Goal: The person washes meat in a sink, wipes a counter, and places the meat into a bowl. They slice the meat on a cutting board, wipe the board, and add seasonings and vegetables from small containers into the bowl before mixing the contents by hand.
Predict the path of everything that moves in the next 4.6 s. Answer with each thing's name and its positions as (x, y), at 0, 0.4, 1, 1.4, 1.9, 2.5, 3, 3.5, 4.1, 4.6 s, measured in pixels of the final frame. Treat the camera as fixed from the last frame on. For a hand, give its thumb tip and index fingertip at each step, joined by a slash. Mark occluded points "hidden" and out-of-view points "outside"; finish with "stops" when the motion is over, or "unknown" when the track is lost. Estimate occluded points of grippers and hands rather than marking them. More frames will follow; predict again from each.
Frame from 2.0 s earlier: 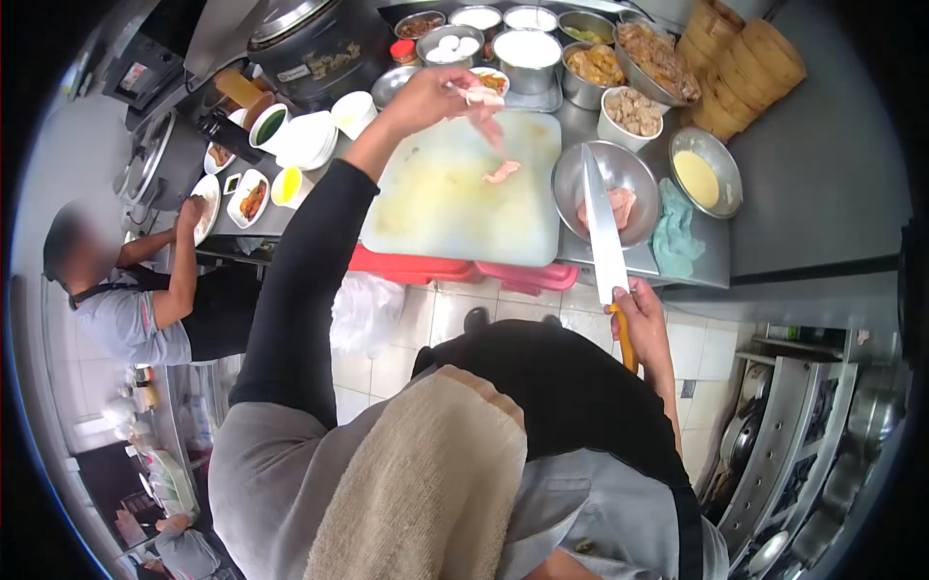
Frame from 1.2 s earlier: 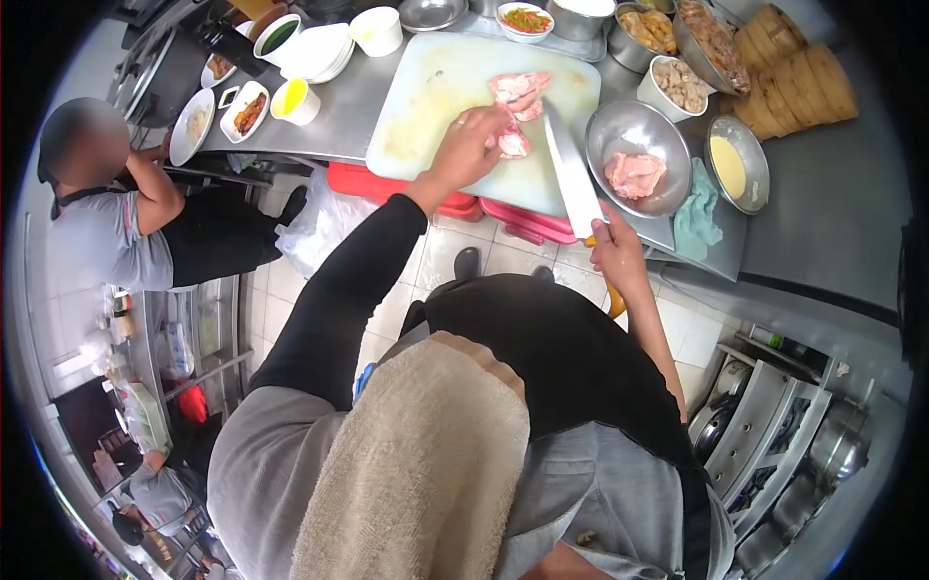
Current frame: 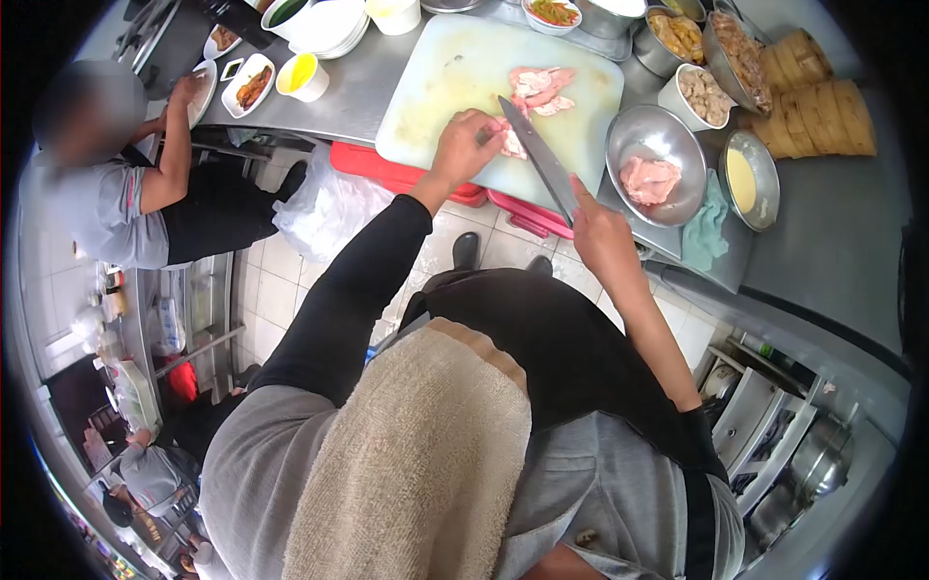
chef's knife with yellow handle: (552, 174) (529, 155) (596, 262) (641, 262) (704, 290) (709, 304) (708, 275) (595, 211) (604, 215) (552, 208)
long ragged piece of raw meat: (531, 97) (533, 94) (532, 101) (528, 87) (630, 72) (656, 140) (645, 150) stops
broad slab of raw meat: (650, 180) (650, 180) (650, 180) (650, 180) (650, 180) (650, 180) (602, 107) (498, 134) (516, 116) (507, 120)
left hand: (501, 133)/(495, 127) (502, 132)/(496, 127) (515, 144)/(514, 119) (506, 85)/(514, 74) (645, 44)/(641, 50) (657, 177)/(662, 161) (602, 111)/(620, 100) (466, 128)/(482, 111) (500, 121)/(503, 118) (496, 155)/(498, 143)
right hand: (576, 209)/(574, 172) (550, 187)/(551, 149) (618, 301)/(621, 262) (644, 313)/(660, 280) (699, 328)/(716, 301) (703, 336)/(720, 314) (700, 309)/(709, 286) (612, 238)/(606, 229) (615, 242)/(608, 230) (568, 230)/(567, 198)

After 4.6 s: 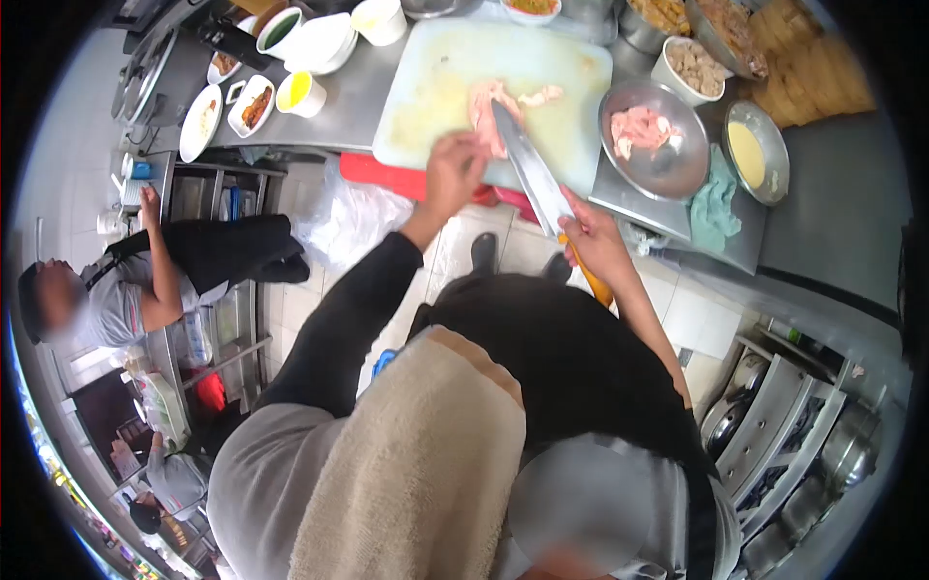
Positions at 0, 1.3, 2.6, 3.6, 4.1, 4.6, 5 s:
chef's knife with yellow handle: (544, 196) (532, 211) (574, 214) (722, 301) (740, 294) (742, 369) (698, 382)
broad slab of raw meat: (491, 113) (487, 119) (475, 115) (656, 157) (656, 157) hidden hidden
small scrap of raw meat: (541, 96) (541, 96) (541, 96) (548, 93) (631, 102) hidden hidden
green cloth: (714, 204) (714, 204) (714, 204) (714, 204) (714, 204) (717, 206) (664, 230)
left hand: (484, 148)/(485, 136) (473, 144)/(474, 139) (454, 125)/(450, 112) (575, 87)/(573, 73) (634, 95)/(632, 92) (718, 241)/(727, 226) (647, 249)/(666, 244)
right hand: (562, 217)/(560, 184) (550, 238)/(549, 204) (592, 254)/(596, 217) (709, 338)/(727, 314) (734, 327)/(749, 302) (722, 396)/(743, 382) (672, 411)/(699, 397)

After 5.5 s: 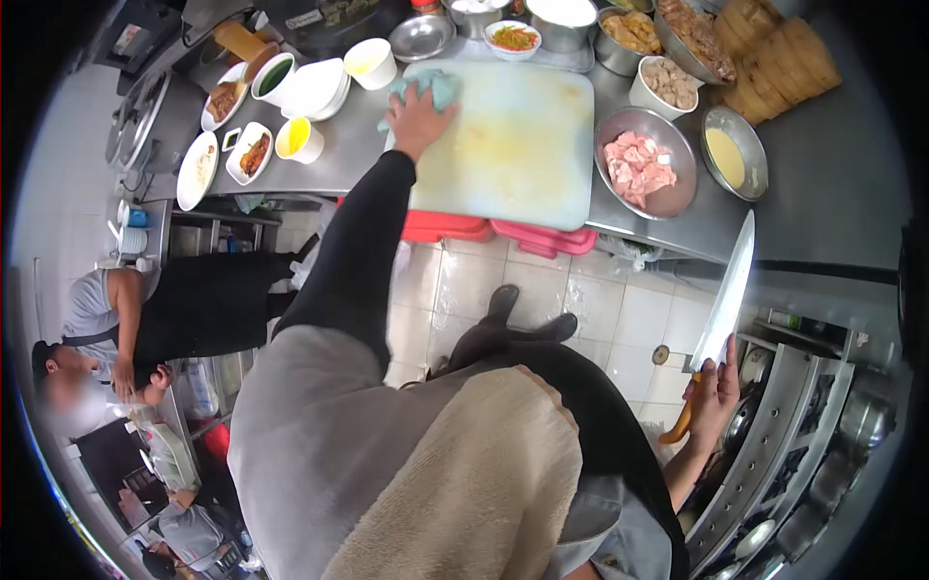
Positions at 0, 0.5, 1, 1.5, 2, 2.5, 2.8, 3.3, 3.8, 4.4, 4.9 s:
chef's knife with yellow handle: (720, 326) (729, 364) (723, 378) (736, 399) (737, 393) (727, 376) (714, 362) (722, 359) (723, 380) (696, 228) (540, 246)
green cloth: (427, 93) (647, 285) (475, 123) (518, 162) (621, 322) (371, 151) (378, 130) (414, 213) (522, 94) (607, 228) (375, 164)
left hand: (448, 104)/(430, 84) (623, 270)/(637, 251) (482, 115)/(473, 91) (518, 159)/(515, 128) (604, 303)/(620, 296) (371, 154)/(360, 131) (375, 122)/(377, 102) (393, 211)/(402, 199) (532, 112)/(525, 91) (590, 208)/(620, 209) (373, 137)/(378, 133)
right hand: (710, 359)/(730, 335) (714, 393)/(736, 373) (710, 404)/(731, 387) (722, 422)/(743, 403) (722, 416)/(741, 397) (720, 399)/(740, 376) (713, 388)/(731, 363) (709, 387)/(730, 365) (706, 408)/(726, 390) (672, 282)/(696, 254) (603, 302)/(583, 265)

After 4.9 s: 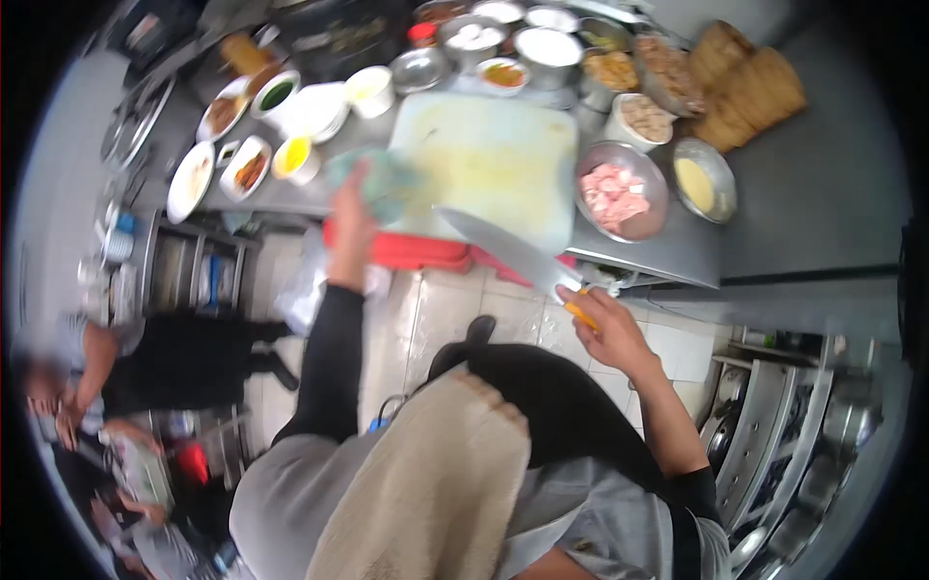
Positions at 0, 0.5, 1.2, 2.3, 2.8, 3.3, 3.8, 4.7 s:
chef's knife with yellow handle: (523, 261) (518, 181) hidden hidden hidden hidden hidden hidden
steel mixing bowl: (621, 191) (621, 191) (692, 296) (644, 540) (635, 544) stops
green cloth: (373, 184) (365, 160) hidden hidden hidden hidden hidden hidden
left hand: (373, 159)/(377, 156) (420, 154)/(399, 142) (655, 257)/(667, 249) (678, 522)/(670, 516) (687, 515)/(682, 509) (717, 446)/(716, 437) (723, 421)/(722, 409) (733, 394)/(730, 379)
right hand: (580, 313)/(562, 279) (581, 218)/(591, 211) (705, 416)/(706, 405) outside outside outside outside outside

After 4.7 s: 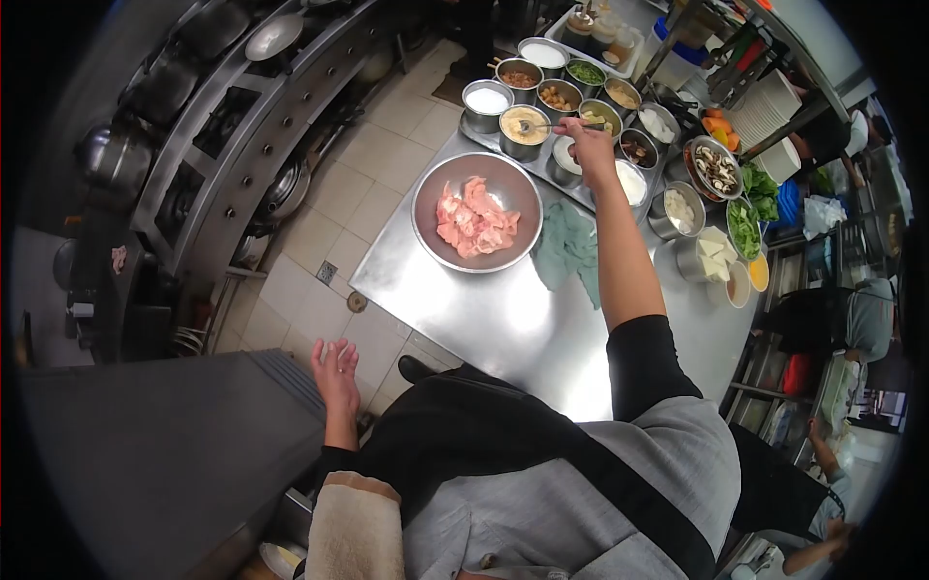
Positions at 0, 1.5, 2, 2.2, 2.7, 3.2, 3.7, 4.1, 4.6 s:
steel mixing bowl: (478, 212) (478, 212) (478, 212) (478, 212) (478, 212) (478, 212) (476, 213) (368, 213) (314, 171)
green cloth: (568, 249) (568, 249) (568, 249) (568, 249) (568, 249) (568, 249) (568, 249) (459, 238) (465, 65)
metal spoon: (549, 126) (533, 110) (508, 94) (509, 93) (522, 133) (659, 97) (590, 145) stops
left hand: (330, 341)/(323, 336) (323, 334)/(315, 331) (314, 361)/(306, 360) (310, 360)/(304, 359) (320, 341)/(312, 337) (362, 294)/(366, 290) (439, 242)/(434, 238) (320, 244)/(326, 230) (266, 195)/(273, 184)
right hand: (567, 117)/(559, 118) (549, 105)/(543, 109) (524, 84)/(517, 84) (530, 84)/(522, 84) (564, 123)/(551, 121) (659, 80)/(658, 87) (625, 148)/(631, 161) (475, 250)/(495, 234) (546, 157)/(571, 163)

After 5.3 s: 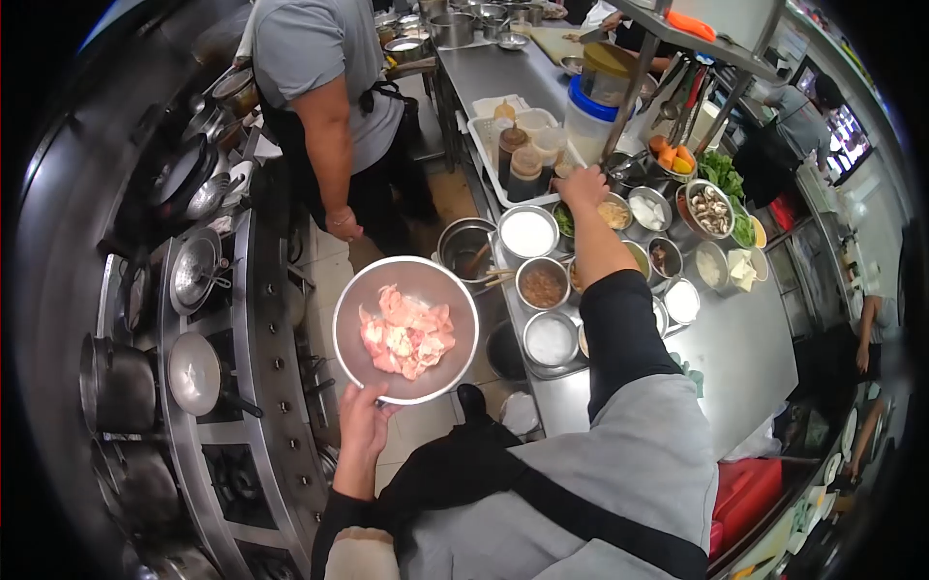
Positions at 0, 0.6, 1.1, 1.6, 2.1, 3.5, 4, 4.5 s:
steel mixing bowl: (405, 329) (451, 244) (443, 244) (451, 242) (466, 248) (382, 287) (406, 222) (414, 213)
seasoning shaker with metal cap: (566, 173) (467, 217) (474, 211) (470, 208) (460, 207) hidden hidden hidden
dark sauce squeeze bottle: (525, 171) (525, 171) (525, 171) (525, 171) (525, 171) (520, 176) (510, 163) (499, 173)
left hand: (383, 380)/(377, 363) (419, 280)/(417, 268) (413, 281)/(412, 269) (420, 277)/(419, 265) (430, 284)/(429, 270) (361, 325)/(357, 315) (383, 259)/(380, 248) (390, 249)/(387, 239)
right hand: (554, 177)/(579, 170) (468, 243)/(457, 209) (469, 234)/(453, 198) (468, 228)/(465, 191) (458, 227)/(459, 194) (498, 148)/(534, 126) (491, 169)/(498, 132) (467, 175)/(460, 135)

